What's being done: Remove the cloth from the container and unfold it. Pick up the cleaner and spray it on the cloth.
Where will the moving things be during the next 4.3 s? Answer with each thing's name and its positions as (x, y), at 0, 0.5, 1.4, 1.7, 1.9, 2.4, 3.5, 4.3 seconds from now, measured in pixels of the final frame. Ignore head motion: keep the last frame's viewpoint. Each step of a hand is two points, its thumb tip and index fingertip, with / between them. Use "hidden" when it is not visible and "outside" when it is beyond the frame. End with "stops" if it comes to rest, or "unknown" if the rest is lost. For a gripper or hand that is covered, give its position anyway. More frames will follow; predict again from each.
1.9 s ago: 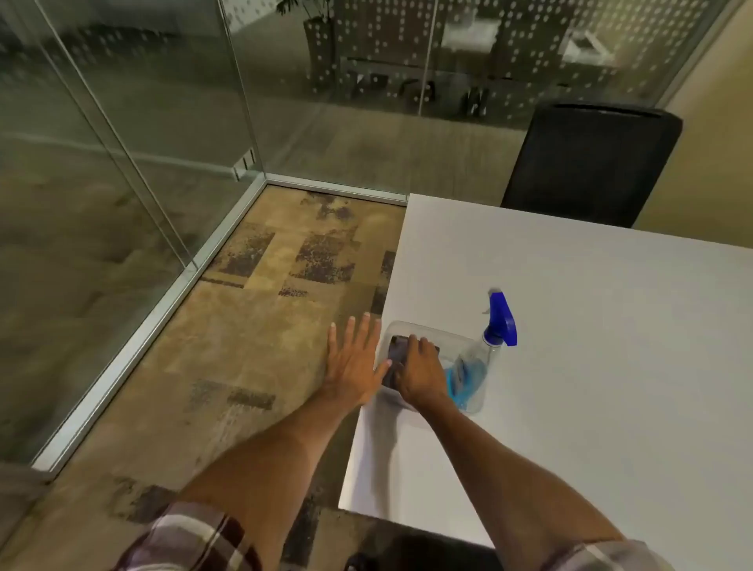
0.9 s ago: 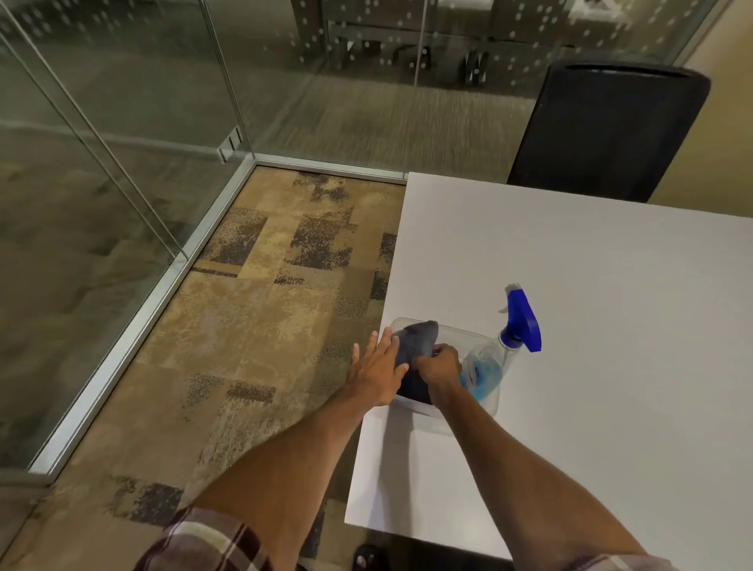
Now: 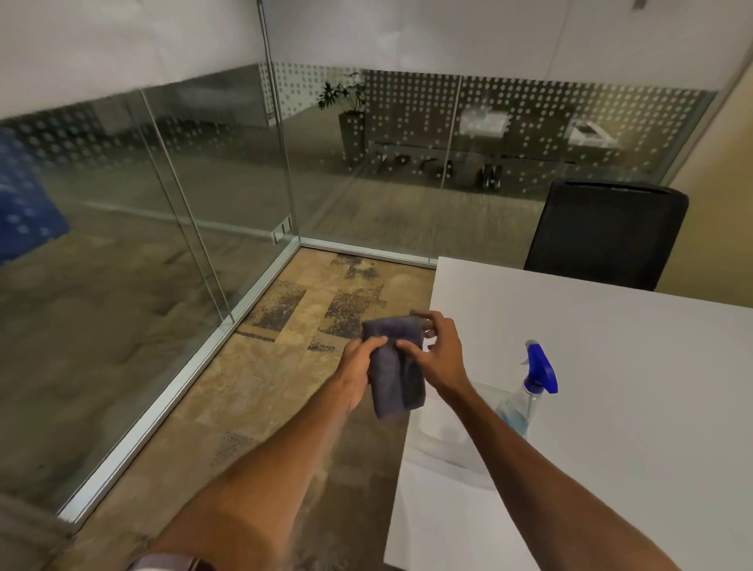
dark gray cleaning cloth: (395, 366) (370, 371) (360, 324) (357, 329) (372, 332) (372, 331) (312, 282) (316, 279)
clear spray bottle with blue trigger: (525, 398) (525, 398) (525, 398) (525, 398) (525, 398) (517, 411) (388, 391) (397, 433)
left hand: (384, 340)/(385, 337) (360, 365)/(358, 323) (355, 293)/(354, 284) (367, 295)/(366, 283) (378, 296)/(376, 284) (380, 298)/(378, 287) (332, 236)/(338, 226) (319, 230)/(322, 221)
right hand: (400, 337)/(412, 319) (376, 327)/(378, 318) (430, 339)/(440, 333) (489, 401)/(493, 424) (515, 393)/(544, 408) (508, 368)/(518, 358) (349, 293)/(363, 314) (343, 361)/(359, 370)

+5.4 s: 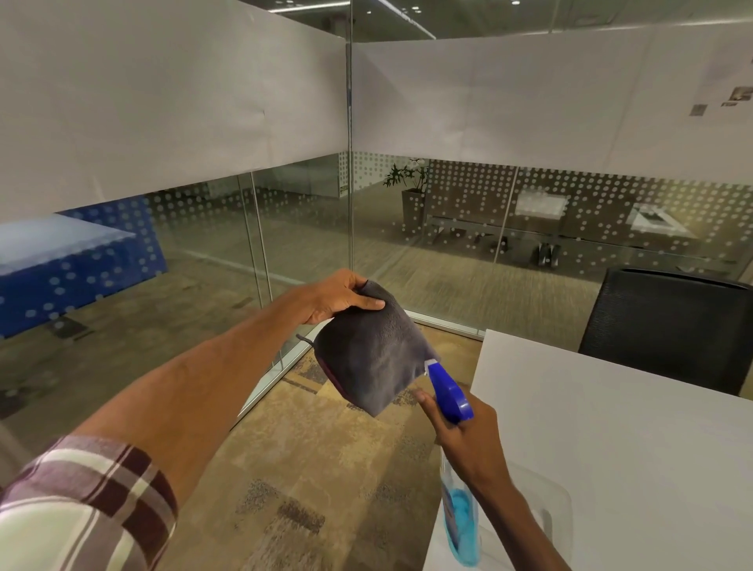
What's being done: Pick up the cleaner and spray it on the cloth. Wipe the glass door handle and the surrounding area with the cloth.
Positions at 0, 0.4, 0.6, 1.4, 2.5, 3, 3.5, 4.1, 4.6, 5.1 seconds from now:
dark gray cleaning cloth: (372, 348) (358, 360) (341, 388) (308, 438) outside outside outside outside outside outside
clear spray bottle with blue trigger: (455, 474) (499, 464) (534, 473) (561, 507) outside hidden hidden hidden hidden hidden
left hand: (382, 309)/(388, 303) (362, 327)/(362, 322) (346, 355)/(344, 350) (309, 401)/(309, 395) outside outside outside outside outside outside
right hand: (425, 401)/(436, 409) (495, 409)/(503, 396) (525, 421)/(535, 408) (556, 456)/(567, 447) outside outside outside outside outside outside

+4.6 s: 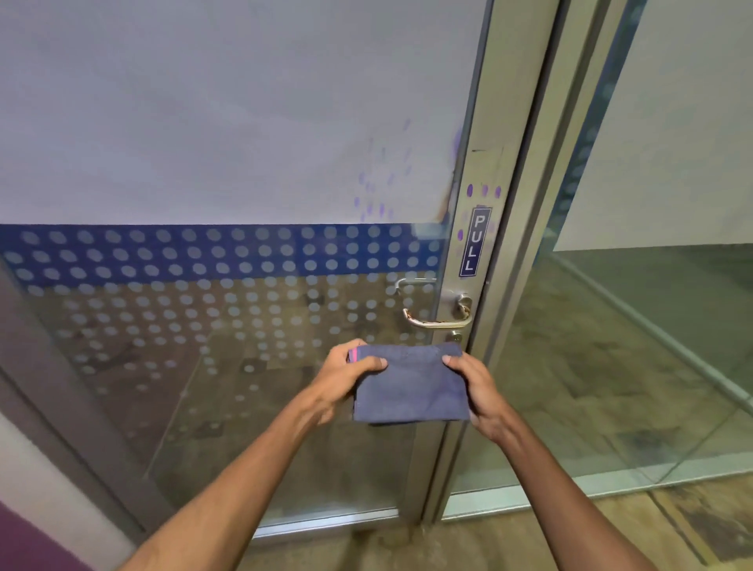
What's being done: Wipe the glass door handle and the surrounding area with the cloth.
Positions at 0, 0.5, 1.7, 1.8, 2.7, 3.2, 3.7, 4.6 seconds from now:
dark gray cleaning cloth: (411, 384) (454, 318) (471, 322) (466, 325) (430, 329) (447, 331) (474, 323) (463, 328)
left hand: (388, 363)/(384, 360) (432, 305)/(429, 304) (399, 256)/(378, 211) stops
right hand: (442, 357)/(430, 351) (473, 307)/(446, 300) (449, 336)/(458, 304) (439, 338)/(451, 306) (395, 330)/(411, 305) (436, 342)/(433, 308) (465, 317)/(466, 306) (448, 332)/(448, 312)

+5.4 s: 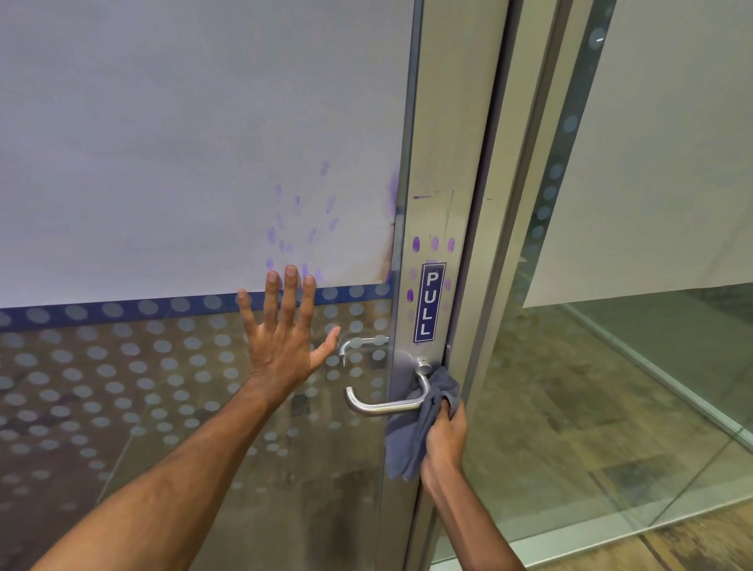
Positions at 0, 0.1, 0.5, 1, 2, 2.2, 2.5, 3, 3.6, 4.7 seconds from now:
dark gray cleaning cloth: (418, 424) (417, 422) (418, 393) (419, 420) (389, 416) (385, 414) (409, 416) (459, 372) (418, 277) (420, 289)
right hand: (442, 399)/(432, 392) (441, 391)/(428, 380) (415, 394)/(415, 376) (447, 390)/(433, 379) (363, 420)/(360, 381) (367, 420)/(358, 381) (393, 412)/(404, 380) (489, 346)/(487, 335) (407, 279)/(452, 251) (407, 290)/(445, 251)

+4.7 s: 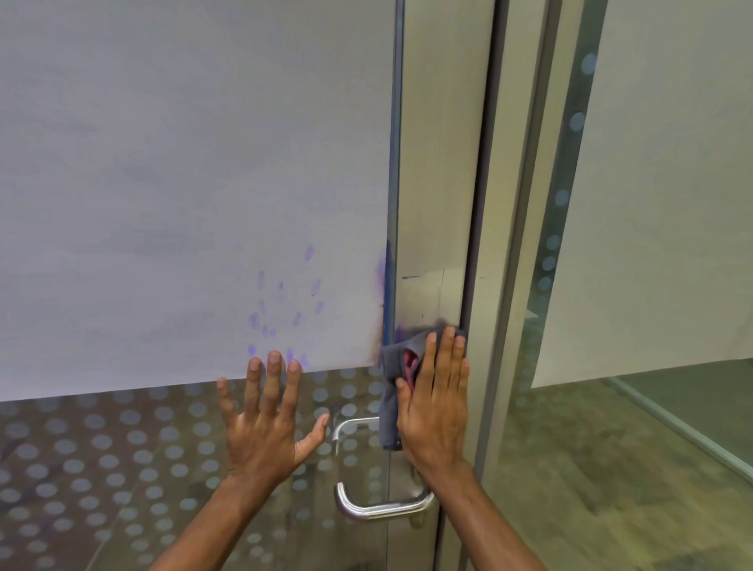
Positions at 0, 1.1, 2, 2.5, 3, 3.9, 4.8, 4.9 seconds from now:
dark gray cleaning cloth: (414, 372) (415, 394) (403, 378) (414, 394) (411, 343) (415, 334) (417, 363) (418, 344)
right hand: (401, 372)/(439, 331) (409, 395)/(441, 354) (388, 372)/(381, 334) (417, 404)/(430, 360) (395, 338)/(430, 297) (402, 335)/(424, 305) (406, 363)/(431, 329) (404, 338)/(437, 304)

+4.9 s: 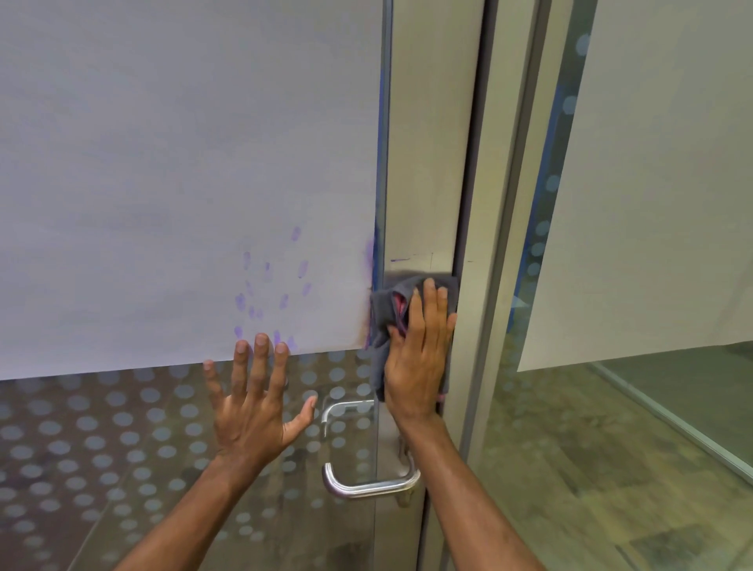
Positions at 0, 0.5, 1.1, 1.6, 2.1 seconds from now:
dark gray cleaning cloth: (406, 327) (404, 404) (423, 458) (414, 476) (415, 501)
right hand: (393, 321)/(426, 287) (399, 420)/(399, 371) (434, 468)/(425, 423) (421, 467)/(425, 431) (431, 476)/(431, 447)

